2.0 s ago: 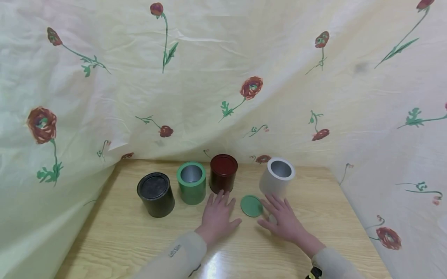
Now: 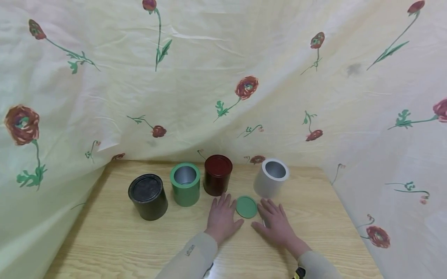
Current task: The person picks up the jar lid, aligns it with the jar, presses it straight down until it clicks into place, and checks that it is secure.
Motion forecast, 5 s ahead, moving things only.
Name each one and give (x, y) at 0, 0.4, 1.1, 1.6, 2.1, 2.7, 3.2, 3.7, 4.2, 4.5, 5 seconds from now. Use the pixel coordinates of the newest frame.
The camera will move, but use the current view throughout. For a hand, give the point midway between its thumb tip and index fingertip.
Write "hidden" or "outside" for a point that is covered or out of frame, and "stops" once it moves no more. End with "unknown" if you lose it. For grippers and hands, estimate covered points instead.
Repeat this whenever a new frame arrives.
green round jar lid: (246, 207) (245, 210) (242, 215) (242, 216) (242, 216) (242, 218) (243, 214) (243, 213) (242, 205) (238, 199) (230, 190)

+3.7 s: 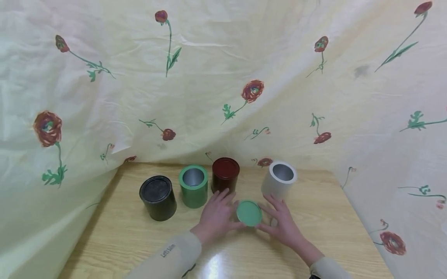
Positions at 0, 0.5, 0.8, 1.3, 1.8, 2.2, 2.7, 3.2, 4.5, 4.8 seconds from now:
green round jar lid: (249, 213) (248, 206) (244, 199) (237, 190) (229, 185) (223, 179) (213, 174) (204, 171) (193, 172) (193, 173)
left hand: (250, 213) (247, 206) (244, 200) (236, 191) (228, 186) (223, 182) (213, 177) (204, 174) (192, 175) (193, 177)
right hand: (265, 216) (263, 208) (261, 201) (252, 192) (245, 186) (239, 181) (229, 175) (219, 172) (208, 172) (208, 174)

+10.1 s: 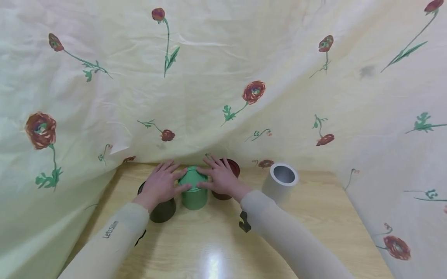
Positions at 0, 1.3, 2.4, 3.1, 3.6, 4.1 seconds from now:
left hand: (196, 178) (200, 174) (238, 176) (258, 186) (272, 195) (278, 206)
right hand: (204, 177) (211, 176) (255, 179) (280, 186) (293, 194) (301, 207)

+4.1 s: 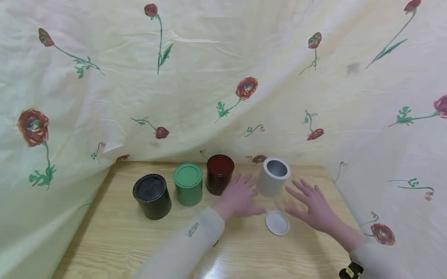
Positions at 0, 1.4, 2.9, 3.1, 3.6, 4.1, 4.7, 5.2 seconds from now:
white round jar lid: (277, 222) (277, 222) (277, 222) (277, 222) (276, 225) (275, 226) (273, 221) (275, 212)
left hand: (271, 199) (273, 218) (276, 224) (276, 224) (276, 224) (274, 226) (273, 220) (274, 211)
right hand: (293, 199) (300, 220) (294, 224) (293, 224) (290, 227) (288, 228) (287, 224) (288, 216)

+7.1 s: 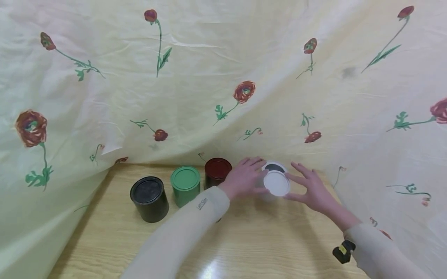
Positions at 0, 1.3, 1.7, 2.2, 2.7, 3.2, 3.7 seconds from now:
white round jar lid: (277, 183) (275, 173) stops
left hand: (276, 181) (275, 171) (275, 169) unknown
right hand: (293, 186) (291, 175) stops

